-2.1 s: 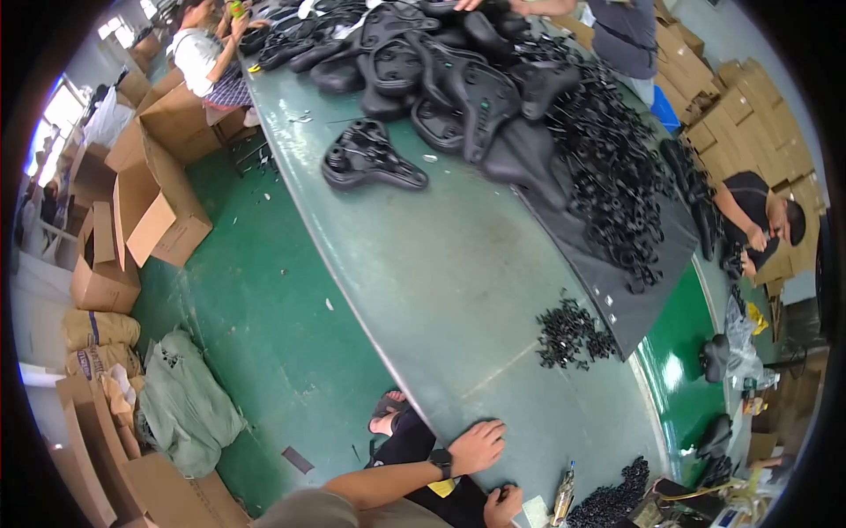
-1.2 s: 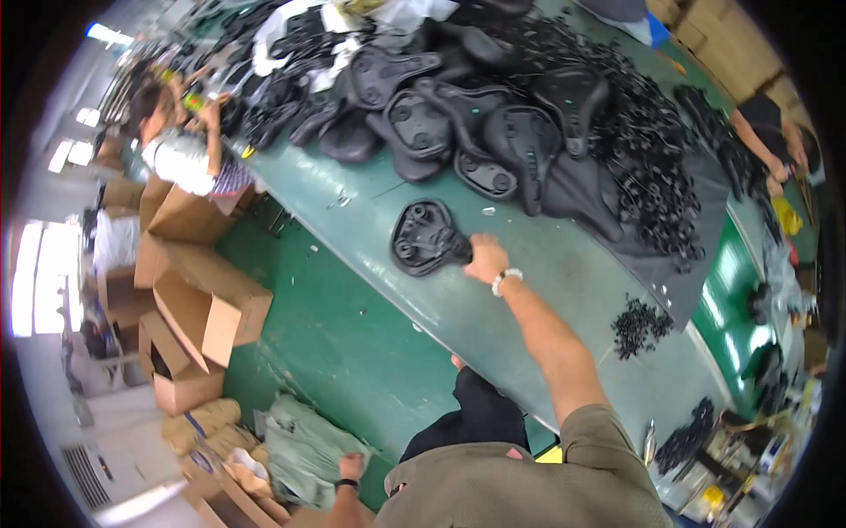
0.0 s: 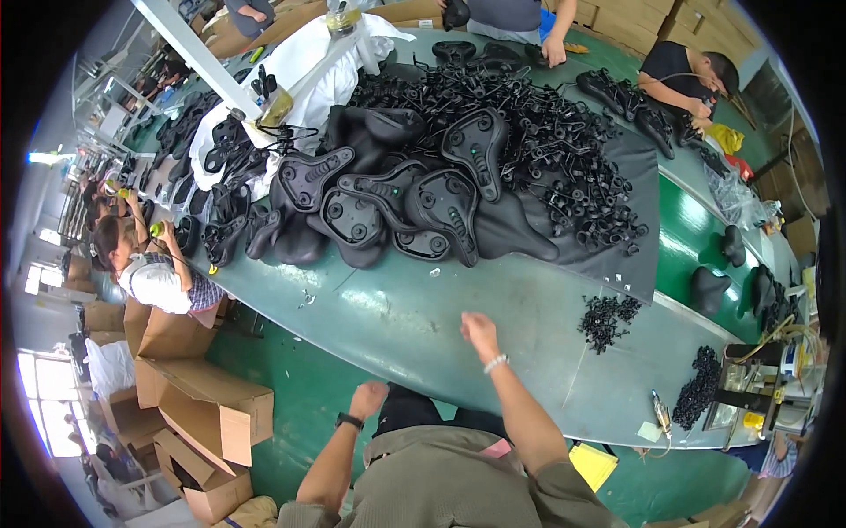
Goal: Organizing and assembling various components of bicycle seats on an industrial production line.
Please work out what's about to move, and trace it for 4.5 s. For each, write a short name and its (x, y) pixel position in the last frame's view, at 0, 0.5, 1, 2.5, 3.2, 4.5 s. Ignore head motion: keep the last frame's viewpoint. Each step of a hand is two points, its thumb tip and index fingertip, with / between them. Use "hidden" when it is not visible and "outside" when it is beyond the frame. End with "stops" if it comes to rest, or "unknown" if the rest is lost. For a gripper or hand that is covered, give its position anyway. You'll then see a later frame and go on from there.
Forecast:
black bicycle saddle: (383, 190) (390, 197) (438, 339) (444, 343) stops
black bicycle saddle: (446, 209) (448, 209) (521, 387) (527, 364) stops
black bicycle saddle: (423, 243) (423, 243) (423, 243) (379, 332) (376, 324) (376, 324)
black bicycle saddle: (510, 230) (510, 230) (510, 230) (574, 391) stops
wide black saddle: (311, 178) (311, 178) (311, 178) (311, 178) (307, 178) (449, 60)
wide black saddle: (352, 218) (352, 218) (352, 218) (352, 218) (358, 214) (526, 90)
wide black saddle: (476, 145) (476, 145) (476, 145) (476, 145) (476, 145) (473, 162)
left hand: (388, 389)/(381, 390) (407, 225)/(389, 225) (419, 350)/(415, 338) (376, 371)/(376, 379) (303, 196)/(297, 193) (443, 79)/(441, 88)
right hand: (462, 314)/(463, 316) (452, 234)/(442, 241) (537, 393)/(539, 389) (587, 349)/(600, 365) (374, 230)/(390, 233) (476, 190)/(505, 196)

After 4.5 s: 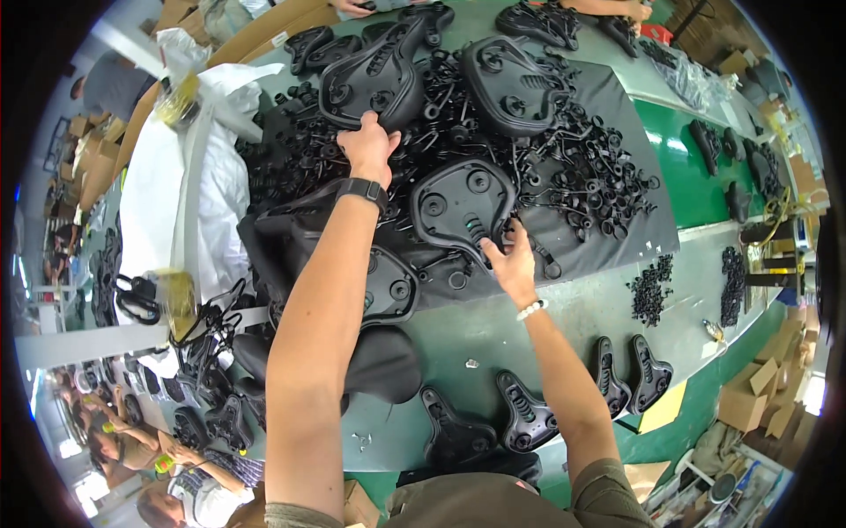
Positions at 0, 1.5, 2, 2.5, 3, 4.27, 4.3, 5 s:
wide black saddle: (370, 82) (392, 88) stops
wide black saddle: (463, 206) (571, 204) stops
wide black saddle: (386, 284) (385, 268) (272, 173) (237, 191) (237, 191) hidden hidden hidden
wide black saddle: hidden (267, 267) (260, 180) (263, 139) hidden hidden hidden hidden
wide black saddle: hidden (296, 293) (296, 293) (327, 278) (194, 196) hidden hidden hidden
wide black saddle: hidden (251, 361) (251, 361) (374, 290) (304, 222) hidden hidden hidden
wide black saddle: hidden (247, 257) (247, 257) (247, 257) (247, 257) (226, 156) (232, 154) (247, 152)
left hand: (368, 111)/(367, 122) (291, 301)/(257, 305) (273, 250)/(265, 240) (335, 324)/(296, 284) (245, 212)/(217, 212) (225, 171)/(224, 180) (222, 160)/(224, 173) (311, 225)/(300, 210)
right hand: (482, 240)/(512, 223) (432, 270)/(451, 241) (324, 152)/(352, 132) (381, 269)/(404, 230) (415, 156)/(440, 148) (329, 95)/(324, 126) (329, 97)/(324, 126) (322, 231)/(309, 214)

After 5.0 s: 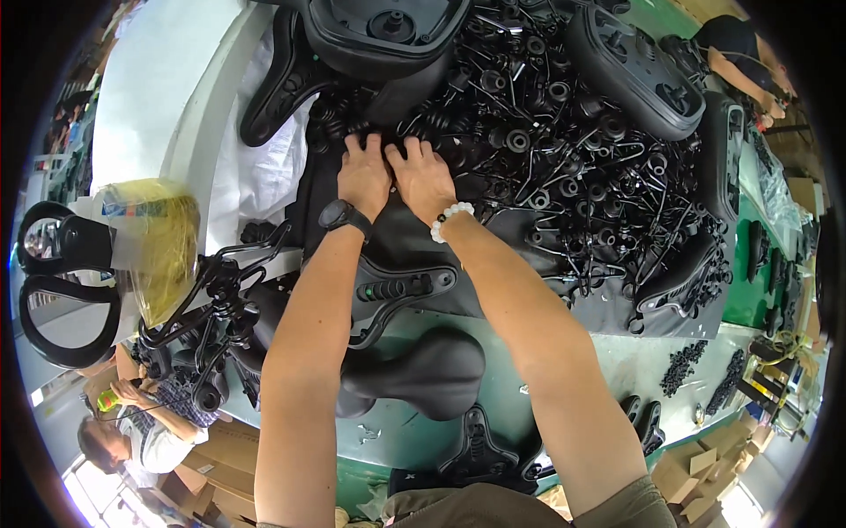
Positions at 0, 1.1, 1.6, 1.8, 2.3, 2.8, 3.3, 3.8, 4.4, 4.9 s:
black coil spring: hidden (637, 458) (645, 444) (645, 444) (656, 449) hidden hidden hidden hidden hidden
left hand: (385, 158)/(377, 131) (608, 466)/(622, 458) (617, 465)/(621, 462) (632, 441)/(627, 441) (594, 468)/(596, 459) (575, 468)/(580, 459) (466, 225)/(449, 199) (436, 151)/(416, 123) (409, 133)/(376, 116) (422, 115)/(391, 121)
right hand: (399, 171)/(390, 143) (637, 465)/(634, 459) (648, 449)/(647, 444) (648, 448)/(648, 445) (608, 466)/(619, 459) (601, 457)/(613, 452) (614, 432)/(621, 428) (497, 441)/(503, 433) (491, 438)/(498, 430) unknown

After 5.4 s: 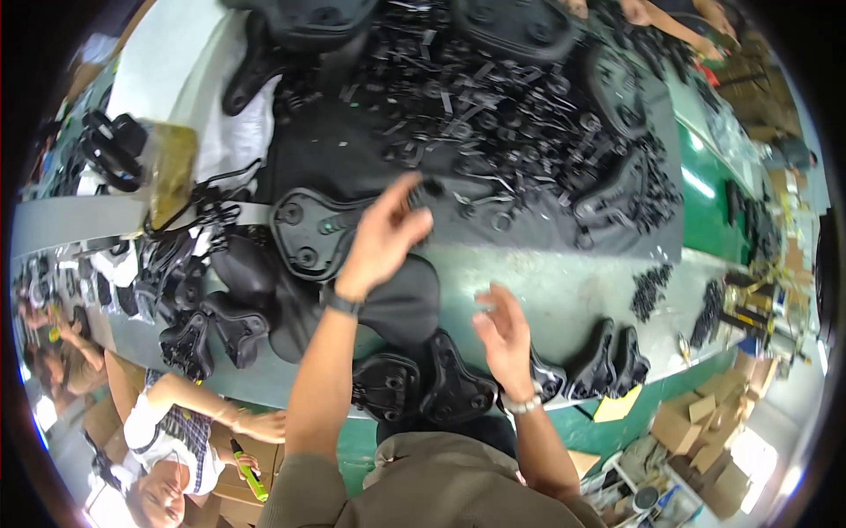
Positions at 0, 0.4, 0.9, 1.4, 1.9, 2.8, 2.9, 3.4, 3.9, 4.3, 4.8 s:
black saddle with rails and springs: (386, 385) (386, 385) (386, 385) (386, 385) (426, 406) (685, 244) (688, 228) (715, 230) stops
black coil spring: (426, 193) (570, 365) (543, 384) stops
black coil spring: hidden (489, 378) (516, 391) (517, 403) stops
left hand: (428, 219)/(417, 181) (494, 378)/(492, 362) (521, 406)/(524, 392) (356, 395)/(344, 391) (392, 426)/(379, 401) (460, 411)/(453, 401) (449, 415)/(441, 406) (409, 307)/(397, 287) (387, 188)/(367, 168) (320, 101)/(280, 95) (294, 115)/(268, 114)
right hand: (474, 318)/(490, 287) (557, 371)/(571, 355) (535, 387)/(554, 376) (539, 399)/(548, 389) (418, 401)/(425, 355) (713, 273)/(708, 264) (718, 265)/(712, 251) (508, 290)/(512, 282) (485, 240)/(509, 233) (485, 248)/(510, 242) (476, 243)/(502, 239)

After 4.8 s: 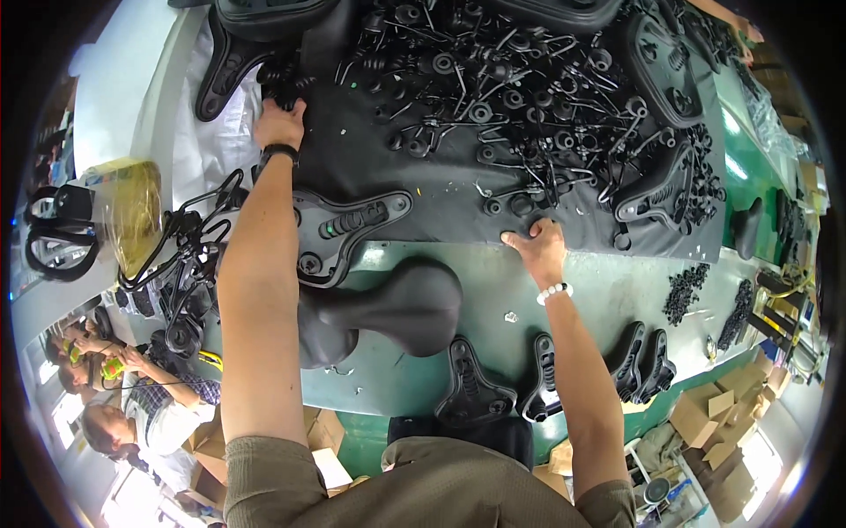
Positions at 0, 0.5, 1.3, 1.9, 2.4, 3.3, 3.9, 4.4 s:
wide black saddle: (660, 189) (660, 189) (660, 189) (660, 189) (660, 189) (732, 141) (684, 64) (684, 64)
wide black saddle: (337, 231) (337, 231) (337, 231) (337, 231) (337, 231) (337, 231) (323, 231) (533, 163)
black bicycle saddle: (410, 306) (397, 301) (621, 316) stops
black bicycle saddle: (252, 336) (252, 336) (252, 336) (252, 336) (252, 336) (252, 336) (242, 325) (333, 373)
black coil spring: hidden (373, 356) (558, 355) (625, 343) (612, 338) hidden hidden hidden
black coil spring: hidden (378, 391) (544, 356) (574, 331) hidden hidden hidden hidden
left hand: (299, 101)/(271, 102) (356, 355)/(385, 363) (558, 355)/(554, 347) (590, 328)/(579, 321) (592, 338)/(593, 329) (346, 346)/(323, 341) (278, 334)/(252, 314) (391, 416)/(378, 403)
right hand: (506, 239)/(534, 235) (404, 305)/(445, 282) (574, 373)/(593, 348) (616, 343)/(633, 333) (600, 340)/(621, 328) (726, 160)/(709, 163) (396, 226)/(383, 174) (568, 262)/(595, 212)

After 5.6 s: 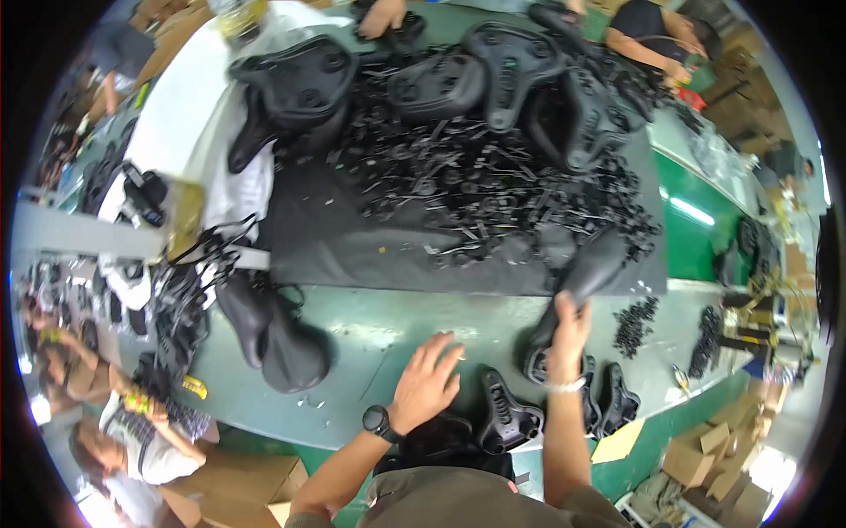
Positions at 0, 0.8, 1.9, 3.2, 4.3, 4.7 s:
black bicycle saddle: (588, 271) (570, 227) stops
black bicycle saddle: (293, 351) (293, 351) (333, 357) (350, 364) (366, 393) (366, 393)
black bicycle saddle: (246, 310) (246, 310) (246, 310) (246, 310) (295, 412) (292, 412)
black coil spring: hidden hidden (308, 398) (332, 384) (352, 422) (352, 422)
left hand: (458, 378)/(465, 349) (328, 164)/(309, 138) (304, 389)/(306, 386) (340, 387)/(329, 376) (307, 371)/(285, 357) (308, 376)/(286, 364)
right hand: (563, 296)/(582, 288) (443, 302)/(449, 289) (332, 370)/(364, 345) (365, 394)/(369, 367) (332, 285)/(338, 252) (287, 198)/(288, 176)

